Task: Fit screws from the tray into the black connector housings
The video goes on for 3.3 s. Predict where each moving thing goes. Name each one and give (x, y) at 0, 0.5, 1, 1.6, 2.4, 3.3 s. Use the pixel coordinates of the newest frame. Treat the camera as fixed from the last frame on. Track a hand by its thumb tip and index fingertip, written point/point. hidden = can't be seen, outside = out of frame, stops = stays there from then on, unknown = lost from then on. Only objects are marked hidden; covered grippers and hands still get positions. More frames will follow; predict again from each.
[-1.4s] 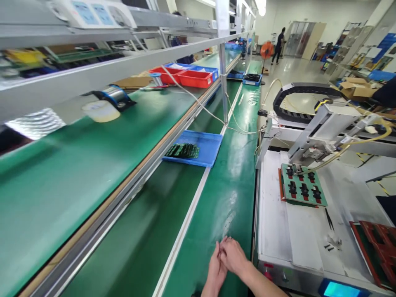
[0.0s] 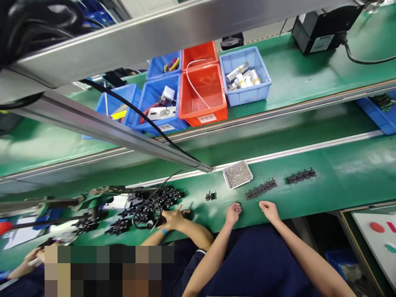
right hand: (259, 203)/(258, 203) (253, 200)/(259, 197) (256, 201)/(260, 199) (261, 206)/(259, 205) (267, 206)/(268, 202) (255, 192)/(250, 185)

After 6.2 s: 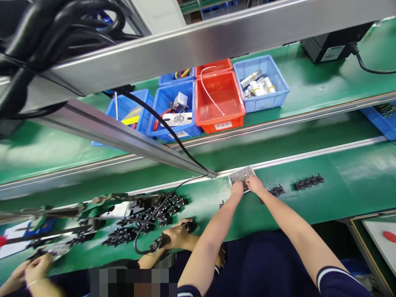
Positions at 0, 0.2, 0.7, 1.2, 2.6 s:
small silver screw: hidden (258, 180) (268, 203) (265, 202) hidden
right hand: (248, 183)/(247, 184) (259, 183)/(256, 182) (267, 204)/(267, 203) (265, 202)/(268, 203) unknown

